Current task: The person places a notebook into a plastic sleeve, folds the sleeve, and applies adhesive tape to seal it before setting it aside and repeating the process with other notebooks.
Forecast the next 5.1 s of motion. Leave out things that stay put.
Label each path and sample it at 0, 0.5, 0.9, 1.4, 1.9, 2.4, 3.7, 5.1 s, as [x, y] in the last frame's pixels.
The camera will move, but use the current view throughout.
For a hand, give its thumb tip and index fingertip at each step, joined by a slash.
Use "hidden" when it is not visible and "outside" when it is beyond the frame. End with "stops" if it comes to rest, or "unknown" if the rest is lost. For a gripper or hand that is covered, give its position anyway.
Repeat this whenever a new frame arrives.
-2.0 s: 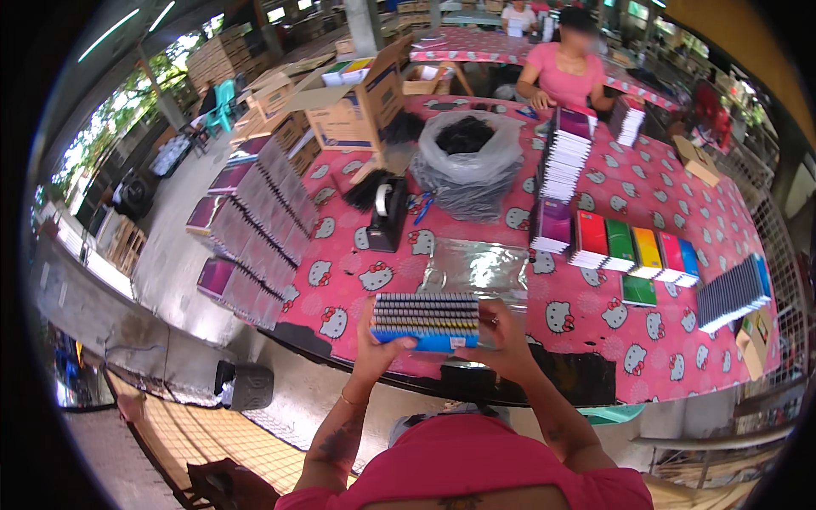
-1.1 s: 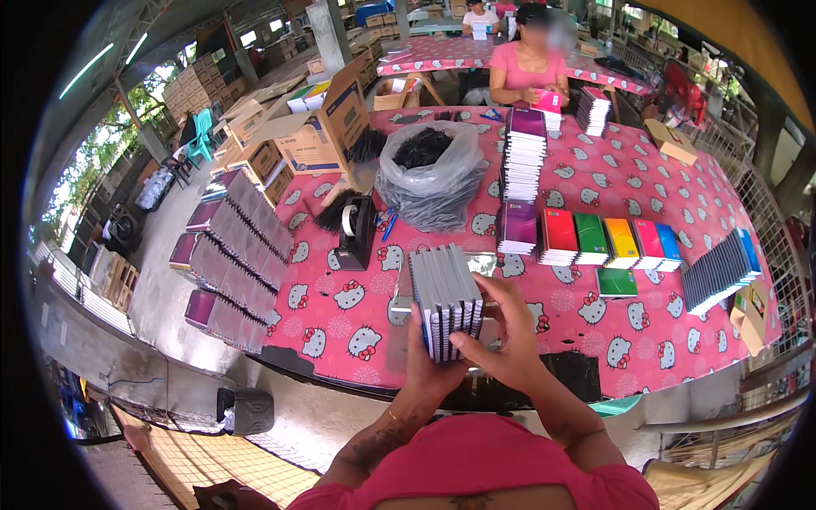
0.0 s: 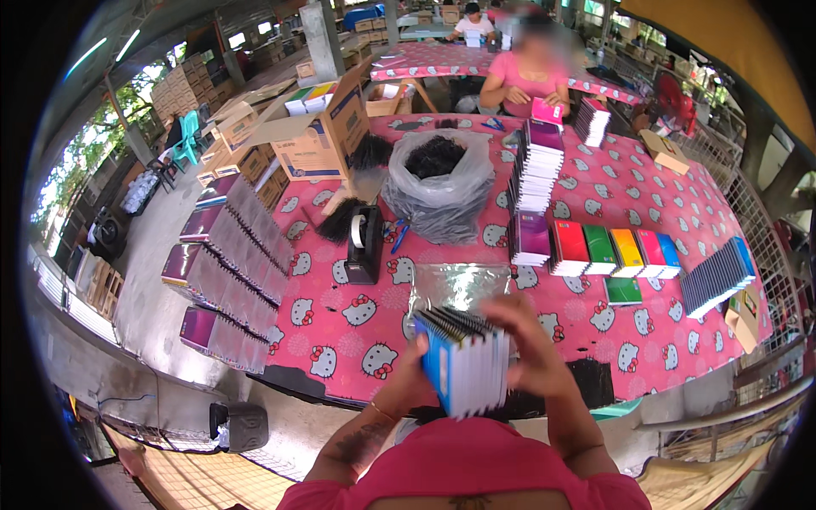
stack of spiral notebooks with blue and purple covers: [462, 362] [464, 321] [465, 317] [459, 318] [459, 318] [462, 317] [458, 316] [467, 314]
left hand: [423, 330]/[460, 326] [458, 313]/[439, 320] [445, 301]/[425, 309] [426, 377]/[425, 371] [418, 331]/[417, 319] [451, 275]/[449, 274] [453, 330]/[457, 310] [456, 310]/[449, 317]
right hand: [491, 373]/[486, 307] [493, 312]/[495, 309] [491, 306]/[489, 307] [489, 371]/[488, 366] [493, 329]/[495, 316] [455, 354]/[456, 329] [467, 335]/[475, 302] [476, 340]/[476, 324]

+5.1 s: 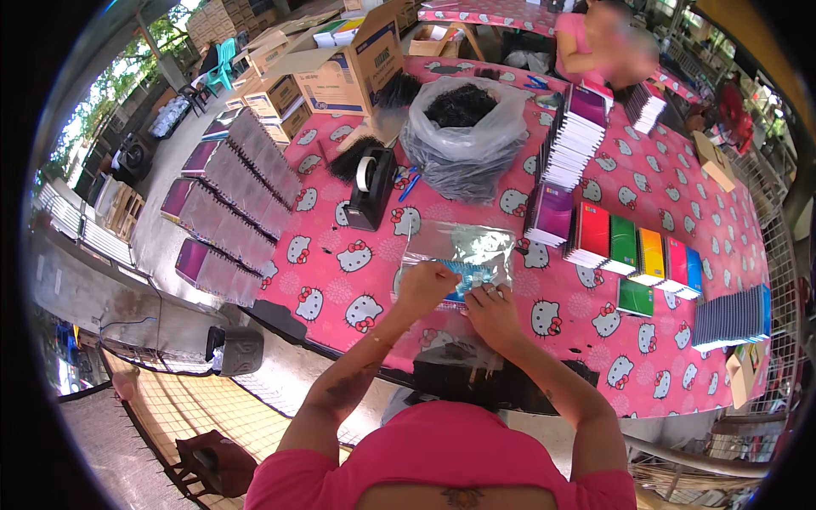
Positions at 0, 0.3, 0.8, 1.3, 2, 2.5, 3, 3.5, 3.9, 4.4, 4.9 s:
left hand: [452, 277]/[444, 282] [449, 296]/[432, 294] [435, 299]/[438, 278] [377, 208]/[375, 202] [381, 249]/[383, 241] [442, 268]/[447, 261] [450, 255]/[439, 224] [444, 287]/[445, 263] [448, 279]/[447, 263] [373, 211]/[366, 206] [342, 219]/[342, 222]
right hand: [468, 313]/[472, 297] [462, 313]/[465, 291] [467, 234]/[482, 266] [460, 261]/[464, 245] [437, 297]/[440, 272] [480, 298]/[487, 262] [473, 278]/[474, 243] [465, 294]/[457, 254] [465, 290]/[460, 270] [465, 279]/[472, 252] [466, 277]/[473, 253]

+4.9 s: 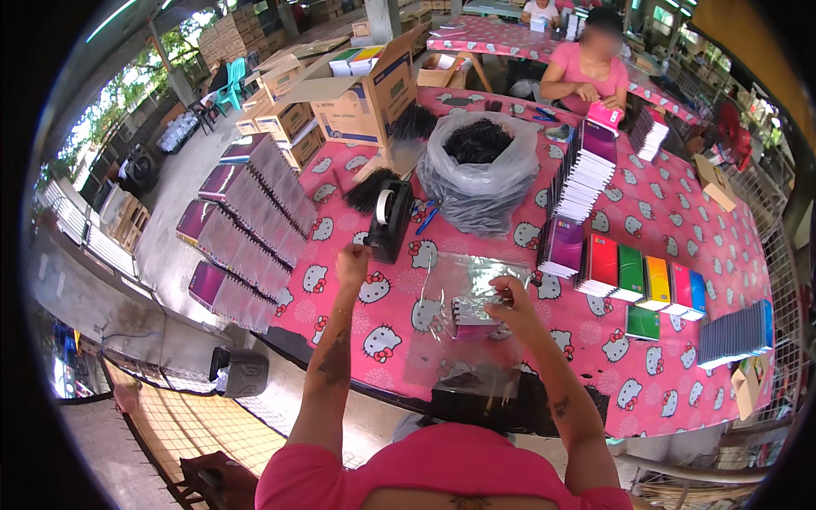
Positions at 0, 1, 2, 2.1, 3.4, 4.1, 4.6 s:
stack of spiral notebooks with blue and purple covers: [478, 316] [474, 326] [487, 336] [489, 337] [482, 334] [483, 334] [483, 327]
clear plastic sleeve: [478, 312] [474, 328] [482, 332] [484, 334] [483, 332] [483, 331] [484, 323]
left hand: [366, 248]/[366, 251] [495, 324]/[487, 284] [381, 238]/[385, 240] [383, 243]/[388, 245] [496, 314]/[508, 288] [473, 330]/[481, 307] [483, 319]/[483, 299]
right hand: [488, 308]/[495, 285] [485, 345]/[469, 347] [475, 342]/[481, 319] [475, 344]/[482, 322] [487, 357]/[488, 329] [493, 337]/[492, 307] [489, 319]/[501, 294]

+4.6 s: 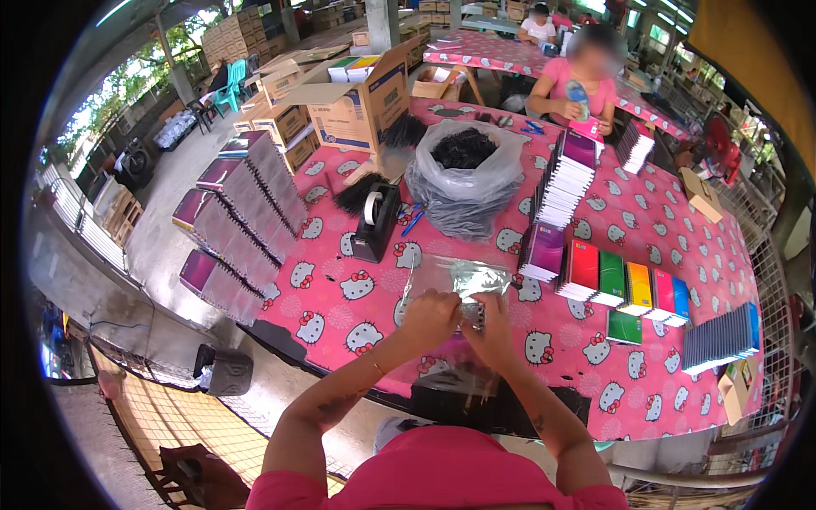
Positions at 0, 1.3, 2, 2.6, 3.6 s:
stack of spiral notebooks with blue and purple covers: [459, 324] [461, 325] [390, 333] [173, 270] [261, 282]
clear plastic sleeve: [460, 320] [461, 321] [390, 333] [173, 270] [261, 282]
left hand: [460, 318]/[460, 298] [465, 307]/[463, 297] [399, 357]/[383, 317] [167, 270]/[172, 278] [619, 347]/[627, 334]
right hand: [465, 317]/[477, 292] [472, 317]/[483, 295] [396, 346]/[422, 284] [376, 336]/[380, 300] [667, 327]/[676, 307]

